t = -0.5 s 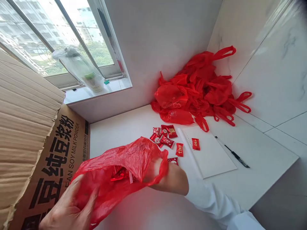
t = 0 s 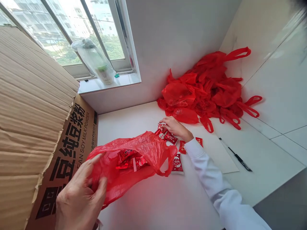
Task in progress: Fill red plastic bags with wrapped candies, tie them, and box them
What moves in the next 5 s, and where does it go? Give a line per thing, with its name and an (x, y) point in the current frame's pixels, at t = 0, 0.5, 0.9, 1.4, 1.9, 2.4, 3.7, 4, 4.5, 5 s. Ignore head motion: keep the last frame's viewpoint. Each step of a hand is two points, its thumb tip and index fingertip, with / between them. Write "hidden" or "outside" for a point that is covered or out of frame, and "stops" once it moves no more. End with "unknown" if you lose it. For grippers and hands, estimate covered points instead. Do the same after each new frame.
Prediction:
red plastic bag: (132, 165) (137, 165) (132, 165) (132, 166) (126, 169) (122, 160) (117, 174) (116, 176) (130, 169) (126, 177)
red and white patterned candy: (161, 127) (163, 130) (158, 166) (121, 173) hidden hidden hidden hidden hidden hidden
left hand: (104, 175)/(105, 159) (107, 177)/(115, 146) (109, 176)/(115, 145) (117, 191)/(99, 171) (95, 187)/(89, 182) (29, 169)/outside (116, 152)/(118, 176) (121, 158)/(128, 161) (110, 160)/(118, 166) (108, 170)/(115, 178)
right hand: (165, 125)/(160, 124) (163, 129)/(163, 127) (153, 160)/(156, 156) (162, 155)/(154, 159) (163, 112)/(162, 117) (142, 96)/(141, 93) (103, 157)/(102, 160) (130, 172)/(129, 177) (125, 156)/(114, 163) (122, 164)/(132, 164)

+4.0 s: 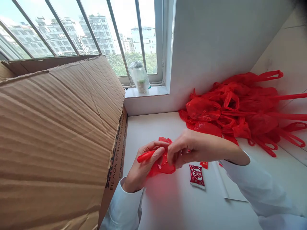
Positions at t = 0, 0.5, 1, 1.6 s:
left hand: (164, 148)/(167, 153) (152, 149)/(157, 155) (149, 157)/(154, 165) (154, 159)/(156, 162)
right hand: (174, 160)/(172, 164) (161, 150)/(152, 153) (163, 154)/(167, 157) (157, 149)/(160, 144)

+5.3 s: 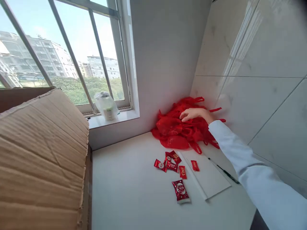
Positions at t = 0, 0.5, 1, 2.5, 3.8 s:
red plastic bag: hidden (191, 136) (191, 131) (149, 191) (146, 183)

